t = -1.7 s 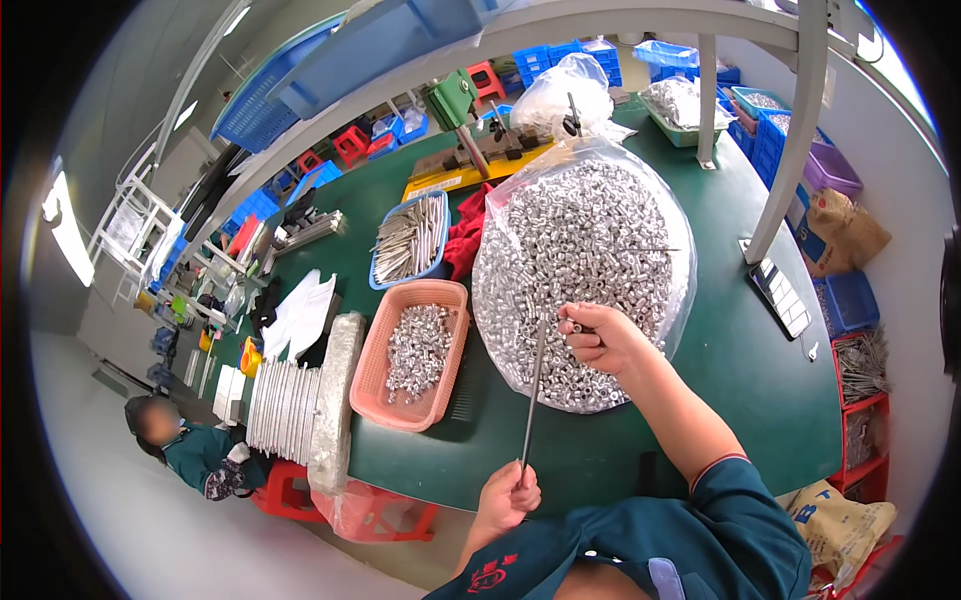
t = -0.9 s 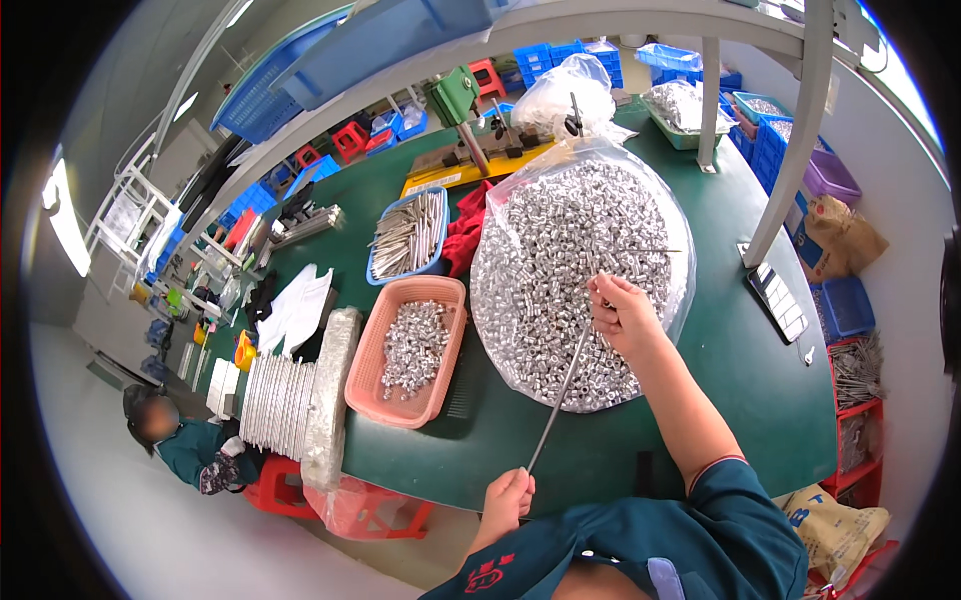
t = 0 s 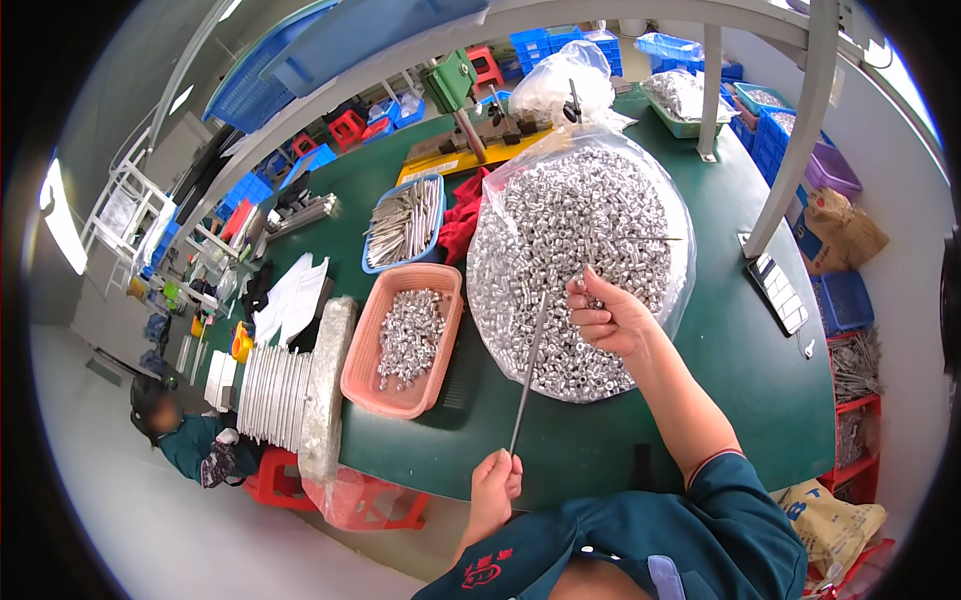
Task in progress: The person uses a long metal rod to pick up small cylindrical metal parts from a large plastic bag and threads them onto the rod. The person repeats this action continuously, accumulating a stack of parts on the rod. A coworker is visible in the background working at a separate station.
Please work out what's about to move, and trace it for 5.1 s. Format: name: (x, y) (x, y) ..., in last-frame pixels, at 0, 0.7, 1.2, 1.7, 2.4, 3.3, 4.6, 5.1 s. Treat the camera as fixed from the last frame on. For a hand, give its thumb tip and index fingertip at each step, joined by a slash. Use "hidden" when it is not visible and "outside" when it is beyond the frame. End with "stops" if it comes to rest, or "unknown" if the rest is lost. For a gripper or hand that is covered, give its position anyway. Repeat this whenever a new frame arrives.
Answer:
long thin metal rod: (527, 376) (478, 262) (471, 256) (484, 260) (467, 267) (525, 334) (543, 373) (555, 378)
left hand: (502, 450)/(517, 467) (502, 342)/(518, 351) (492, 347)/(508, 364) (501, 345)/(515, 365) (484, 348)/(503, 363) (498, 417)/(511, 431) (512, 444)/(514, 453) (517, 448)/(518, 455)
right hand: (589, 269)/(572, 289) (525, 355)/(513, 337) (533, 353)/(522, 339) (538, 362)/(532, 354) (544, 356)/(538, 348) (583, 276)/(574, 281) (587, 282)/(575, 289) (586, 283)/(581, 304)

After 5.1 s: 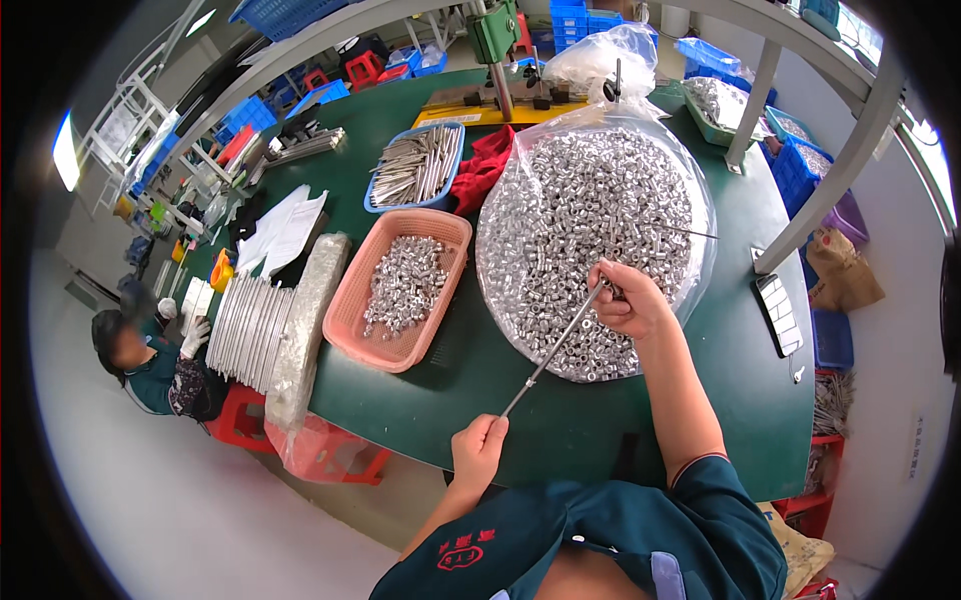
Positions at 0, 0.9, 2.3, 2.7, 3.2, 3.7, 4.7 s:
right hand: (604, 261)/(595, 282) (585, 260)/(579, 280) (596, 261)/(587, 265) (614, 246)/(597, 261) (599, 254)/(589, 274) (591, 259)/(585, 272) (557, 304)/(554, 315)

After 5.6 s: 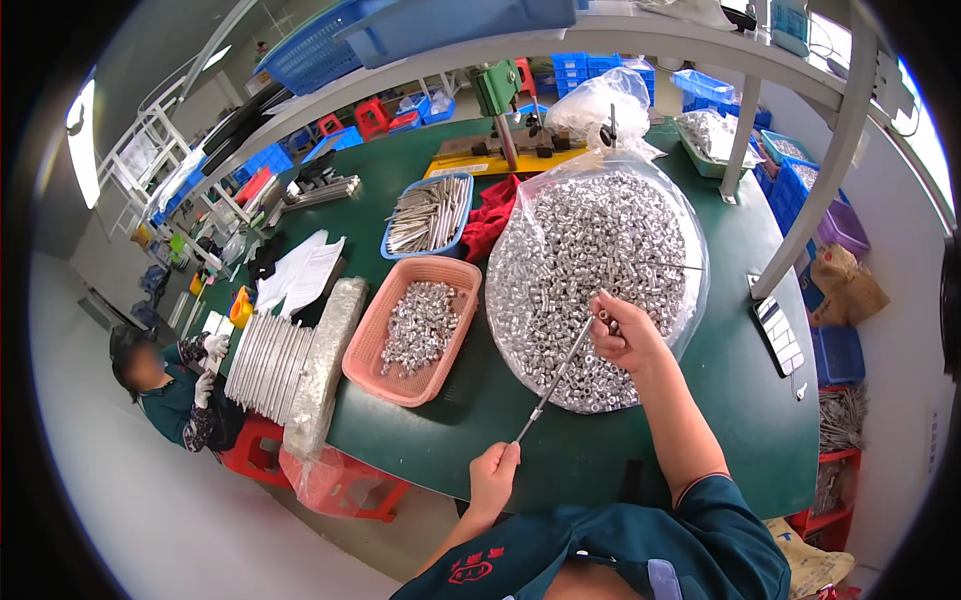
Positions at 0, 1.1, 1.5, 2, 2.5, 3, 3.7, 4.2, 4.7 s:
long thin metal rod: (554, 382) (551, 379) (545, 379) (564, 394) (519, 371) (551, 380) (555, 380) (554, 383) (528, 377)
right hand: (606, 294)/(598, 309) (592, 310)/(578, 300) (585, 306)/(576, 307) (612, 331)/(609, 327) (529, 386)/(533, 381) (599, 305)/(589, 307) (607, 300)/(597, 308) (590, 305)/(593, 314) (519, 392)/(523, 392)

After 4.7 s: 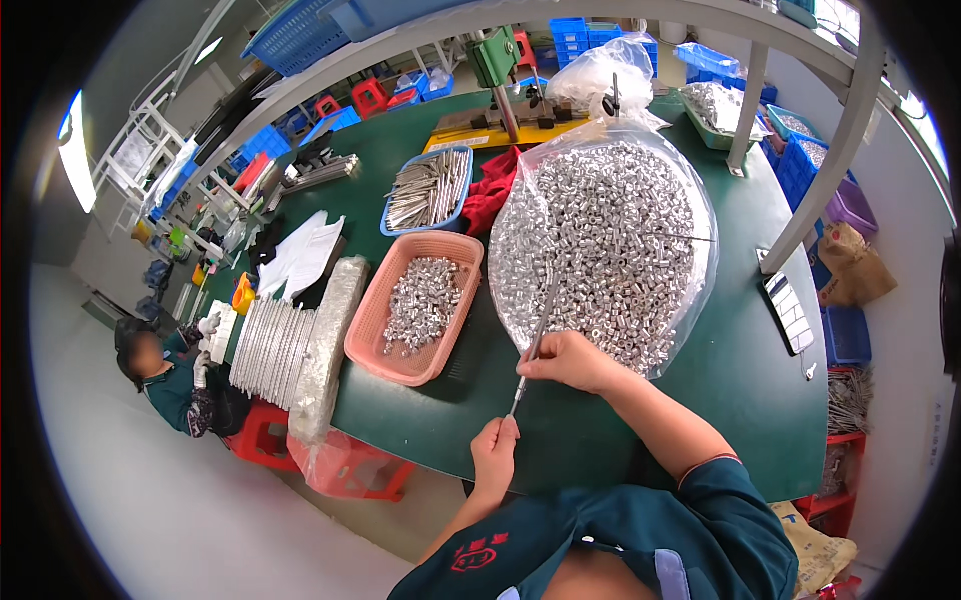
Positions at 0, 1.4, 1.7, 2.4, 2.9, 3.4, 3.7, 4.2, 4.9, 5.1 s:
long thin metal rod: (533, 352) (556, 355) (557, 355) (556, 365) (543, 350) (556, 353) (555, 354) (562, 356) (538, 349) (539, 350)
handful of small silver cylindrical parts: hidden (607, 300) (603, 298) (601, 300) (600, 301) (613, 290) (610, 291) (604, 288) (588, 306) (584, 311)
right hand: (524, 369)/(528, 368) (604, 268)/(600, 277) (599, 271)/(598, 278) (579, 294)/(590, 304) (591, 287)/(583, 282) (609, 270)/(599, 268) (608, 269)/(601, 270) (603, 272)/(599, 271) (549, 320)/(546, 331) (584, 290)/(567, 291)

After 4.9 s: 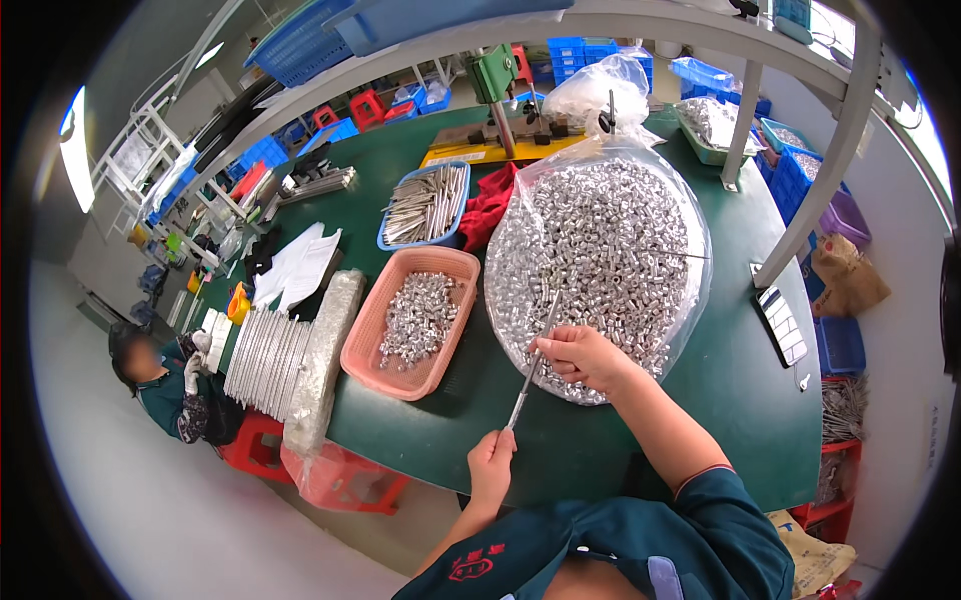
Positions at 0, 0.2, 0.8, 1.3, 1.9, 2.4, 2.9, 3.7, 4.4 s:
long thin metal rod: (533, 364) (534, 365) (561, 373) (557, 372) (548, 369) (560, 374) (562, 377) (545, 372) (549, 368)
handful of small silver cylindrical parts: (584, 322) (579, 327) (597, 307) (592, 312) (590, 306) stops
right hand: (545, 336)/(542, 347) (579, 307)/(563, 308) (603, 291)/(591, 283) (599, 297)/(588, 288) (595, 301)/(588, 283) (598, 298)/(596, 283) (596, 306)/(593, 296) (559, 322)/(559, 329) (603, 292)/(591, 279)

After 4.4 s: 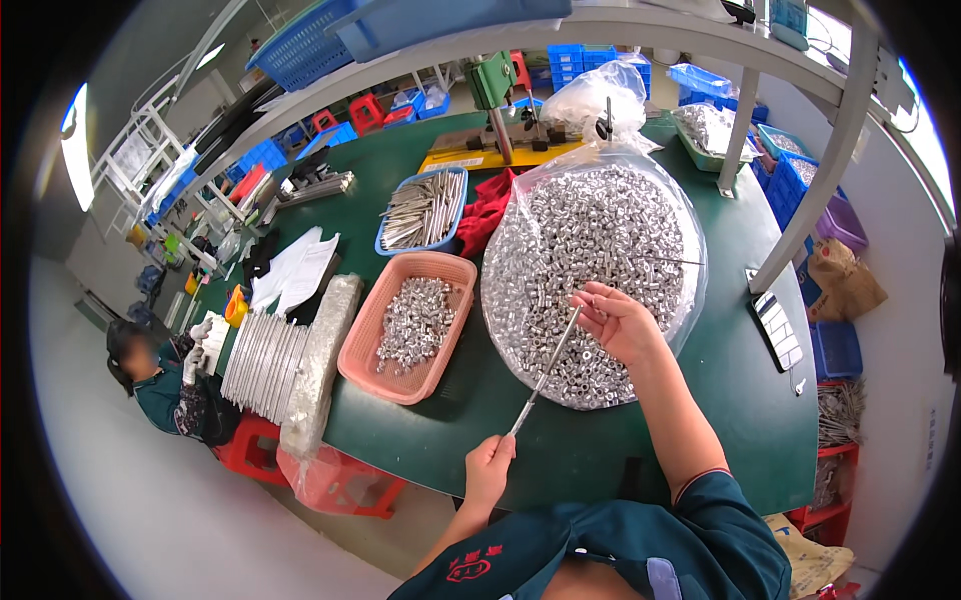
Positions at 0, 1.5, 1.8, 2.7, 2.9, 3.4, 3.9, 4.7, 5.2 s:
long thin metal rod: (545, 374) (554, 378) (549, 377) (554, 377) (555, 377) (551, 375) (553, 374) (564, 277) (571, 275)
handful of small silver cylindrical parts: (593, 309) hidden hidden (598, 304) (606, 304) (605, 299) (601, 303) (560, 341) (562, 342)
left hand: (510, 438)/(509, 457) (515, 440)/(512, 457) (513, 439)/(512, 457) (515, 439)/(512, 458) (514, 440)/(513, 457) (512, 440)/(510, 457) (511, 441)/(511, 459) (556, 363)/(557, 357) (554, 360)/(555, 363)
right hand: (600, 298)/(588, 285) (589, 302)/(597, 313) (565, 332)/(573, 339) (607, 295)/(596, 274) (611, 289)/(602, 284) (616, 288)/(602, 277) (604, 302)/(596, 280) (570, 356)/(560, 332) (569, 360)/(559, 333)

